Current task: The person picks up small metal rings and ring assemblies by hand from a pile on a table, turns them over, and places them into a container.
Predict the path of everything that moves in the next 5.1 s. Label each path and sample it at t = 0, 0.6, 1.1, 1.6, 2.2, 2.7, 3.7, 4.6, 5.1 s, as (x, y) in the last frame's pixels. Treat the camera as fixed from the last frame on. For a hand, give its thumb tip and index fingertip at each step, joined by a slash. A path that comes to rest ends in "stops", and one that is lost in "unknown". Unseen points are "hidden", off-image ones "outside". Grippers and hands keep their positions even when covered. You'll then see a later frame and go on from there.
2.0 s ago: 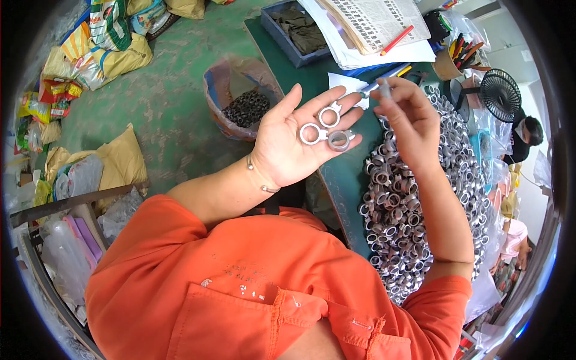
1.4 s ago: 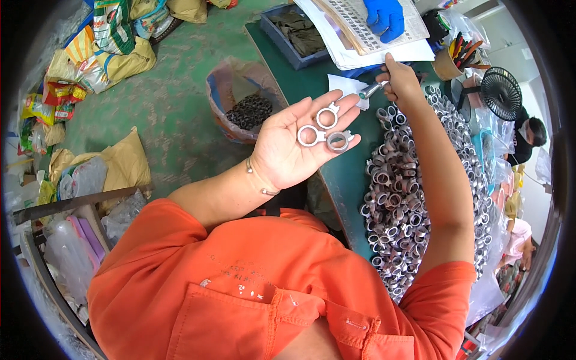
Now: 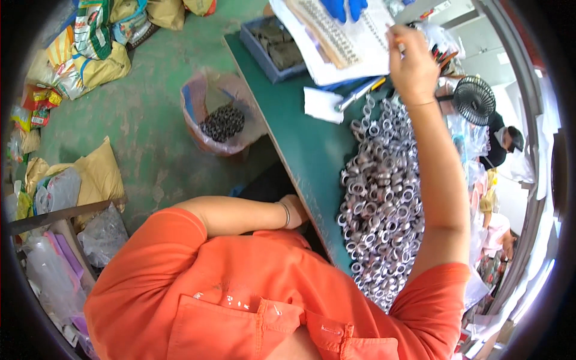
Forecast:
handful of silver metal rings: hidden (284, 205) (290, 191) (304, 211) (310, 226) (311, 214) (358, 226) (355, 229) (354, 228)
silver metal ring: hidden hidden hidden hidden hidden hidden (310, 215) (348, 219) (345, 215)
left hand: (310, 213)/(315, 206) (288, 213)/(292, 210) (311, 203)/(319, 190) (323, 223)/(331, 212) (333, 215)/(324, 223) (326, 185)/(336, 206) (320, 166)/(347, 184) (337, 218)/(338, 212) (333, 213)/(335, 209)
right hand: (390, 38)/(390, 31) (373, 53)/(374, 51) (334, 223)/(345, 198) (330, 235)/(340, 221) (346, 228)/(336, 227) (343, 232)/(351, 215) (373, 226)/(363, 210) (336, 227)/(347, 204) (335, 225)/(347, 204)

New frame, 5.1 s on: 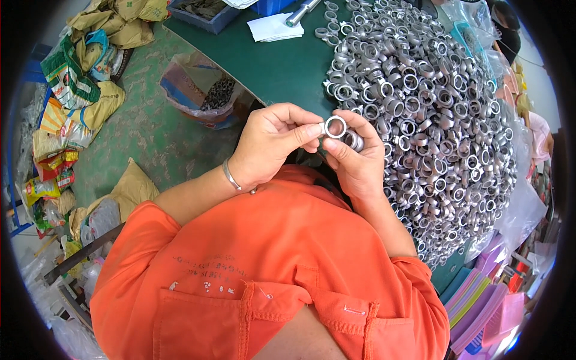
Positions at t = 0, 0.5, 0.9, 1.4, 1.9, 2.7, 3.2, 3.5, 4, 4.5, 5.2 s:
handful of silver metal rings: (354, 141) (355, 138) (352, 135) (346, 134) (348, 144) (377, 164) (427, 127) (405, 103) (412, 103) (424, 116) (433, 131)
silver metal ring: (335, 127) (335, 123) (330, 111) (325, 109) outside hidden hidden hidden hidden hidden hidden
clear plastic bag of rings: hidden hidden hidden hidden hidden (539, 133) (539, 133) (523, 161) (507, 132) stops
left hand: (315, 127)/(319, 123) (313, 123)/(318, 118) (320, 119)/(322, 105) (319, 121)/(319, 103) (295, 10)/outside outside (425, 89)/(440, 114) (415, 84)/(428, 89) (413, 79)/(422, 84) (425, 96)/(433, 101) (438, 115)/(440, 120)
right hand: (327, 142)/(335, 114) (328, 138)/(336, 113) (336, 124)/(336, 104) (334, 120)/(326, 104) (345, 125)/(342, 120) (378, 148)/(375, 144) (459, 142)/(468, 120) (532, 170)/(531, 164) (503, 126)/(507, 128) (499, 128)/(498, 132) (500, 121)/(502, 123)

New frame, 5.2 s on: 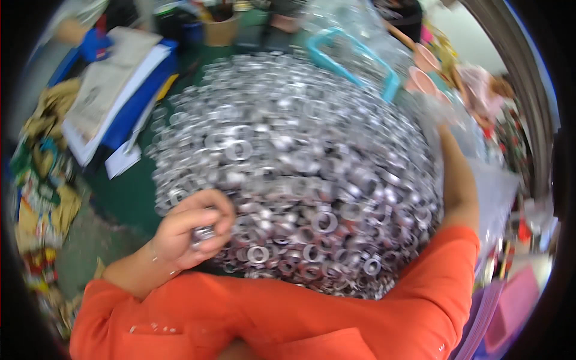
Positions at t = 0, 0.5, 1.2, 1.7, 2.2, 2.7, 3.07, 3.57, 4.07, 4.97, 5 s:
handful of silver metal rings: (204, 234) (119, 212) (108, 192) hidden hidden hidden (125, 191) hidden hidden (110, 233) (111, 234)
handful of silver metal rings: hidden hidden hidden hidden (467, 104) (162, 238) (148, 245) hidden hidden (158, 234) (159, 235)
plastic-lined bucket of dark parts: (104, 212) (104, 212) (104, 212) (121, 194) (131, 206) (131, 193) (114, 208) stops
left hand: (211, 213)/(223, 213) (112, 191)/(118, 188) (100, 183)/(101, 186) (136, 150)/(139, 154) (155, 195)/(158, 195) (150, 164)/(155, 160) (117, 180)/(119, 178) unknown
right hand: (424, 116)/(429, 116) (409, 129)/(413, 126) (479, 97)/(475, 90) (501, 26)/(487, 18) (504, 81)/(464, 61) (161, 228)/(149, 220) (150, 230)/(137, 234) (145, 238)/(136, 233) (146, 258)/(149, 263) (163, 223)/(156, 224) (162, 222)/(156, 222)

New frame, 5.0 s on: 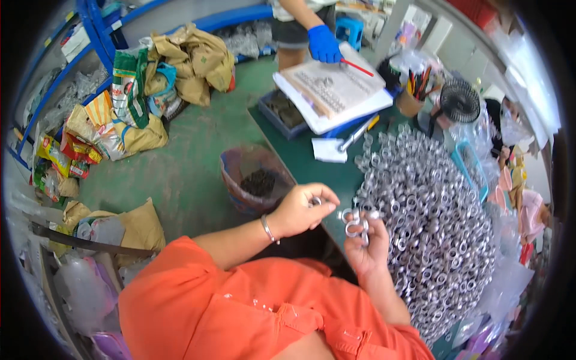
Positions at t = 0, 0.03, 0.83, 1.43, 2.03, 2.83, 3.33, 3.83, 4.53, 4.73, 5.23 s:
handful of silver metal rings: (315, 201) (315, 202) (318, 215) (313, 213) (312, 214) (308, 211) (312, 216) (319, 229) (312, 206) (308, 201) (312, 179)
handful of silver metal rings: (358, 223) (357, 224) (354, 221) (348, 225) (345, 229) (344, 230) (346, 238) (347, 237) (355, 209) (350, 202) (355, 175)
silver metal ring: hidden hidden hidden hidden hidden hidden (349, 218) (348, 219) (336, 191) (329, 184) (328, 158)
left hand: (334, 207)/(336, 205) (334, 207)/(335, 206) (340, 223)/(336, 222) (331, 217)/(334, 207) (332, 220)/(334, 211) (327, 216)/(332, 209) (318, 198)/(327, 203) (336, 213)/(338, 218) (325, 184)/(332, 193) (320, 177)/(329, 186) (320, 152)/(328, 163)
right hand: (371, 217)/(365, 215) (370, 216)/(363, 214) (347, 216)/(347, 212) (340, 225)/(343, 213) (335, 228)/(337, 216) (341, 226)/(343, 213) (348, 225)/(349, 212) (347, 227)/(347, 212) (349, 200)/(349, 193) (343, 194)/(344, 186) (347, 170)/(348, 161)

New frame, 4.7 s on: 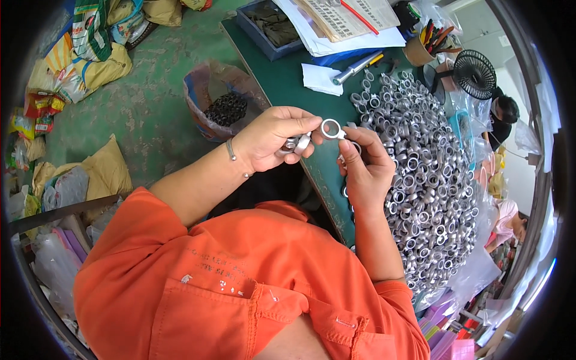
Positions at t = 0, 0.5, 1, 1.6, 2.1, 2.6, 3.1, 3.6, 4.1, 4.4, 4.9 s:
handful of silver metal rings: (295, 144) (305, 117) (317, 117) (319, 124) (319, 125) (319, 125) (320, 121) (305, 153) (310, 150) (311, 157) (316, 138)
handful of silver metal rings: (349, 153) (363, 122) hidden hidden hidden hidden (390, 46) (340, 184) (344, 189) (341, 195) (392, 76)
silver metal ring: (330, 130) (340, 95) (379, 21) (358, 5) (360, 6) (360, 6) (360, 6) (360, 6) (360, 6) (360, 6) hidden
silver metal ring: hidden hidden hidden hidden hidden hidden hidden (338, 166) (341, 154) (344, 162) (396, 48)
left hand: (314, 115)/(324, 128) (322, 83)/(330, 99) (337, 116)/(333, 119) (335, 123)/(332, 123) (335, 122)/(332, 122) (335, 122)/(332, 122) (335, 121)/(332, 120) (326, 167)/(326, 163) (332, 157)/(331, 155) (333, 161)/(334, 160) (336, 126)/(333, 124)
right hand: (342, 142)/(344, 132) (353, 113)/(357, 101) (387, 35)/(389, 32) (364, 11)/(367, 7) (370, 11)/(368, 8) (368, 14)/(364, 10) (378, 43)/(378, 34) (336, 170)/(336, 160) (354, 169)/(350, 156) (354, 172)/(348, 165) (398, 54)/(391, 55)

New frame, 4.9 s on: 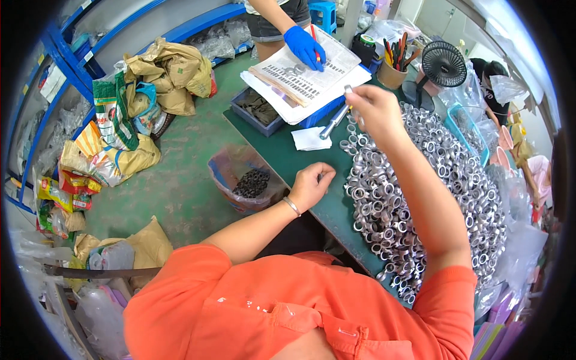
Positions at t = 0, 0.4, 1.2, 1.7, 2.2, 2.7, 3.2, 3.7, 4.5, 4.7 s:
handful of silver metal rings: (316, 189) (319, 179) (323, 229) (323, 233) (322, 231) (319, 235) (318, 234) (317, 231) stops
handful of silver metal rings: (355, 115) (358, 153) (358, 234) (358, 237) (357, 237) (357, 235) (354, 239) (355, 232) (352, 231) (349, 232)
silver metal ring: (348, 91) (333, 77) hidden hidden hidden hidden hidden hidden hidden hidden
left hand: (332, 174)/(330, 174) (331, 176)/(328, 175) (341, 225)/(337, 226) (340, 224)/(340, 228) (337, 217)/(344, 221) (332, 214)/(343, 219) (330, 210)/(343, 213) (330, 207)/(338, 213) (343, 225)/(341, 229) (339, 219)/(339, 225)
right hand: (349, 96)/(349, 98) (333, 81)/(335, 82) (345, 235)/(351, 223) (345, 237)/(354, 219) (341, 235)/(347, 228) (344, 235)/(353, 222) (354, 233)/(356, 220) (343, 236)/(351, 213) (339, 238)/(355, 207) (345, 234)/(351, 212)

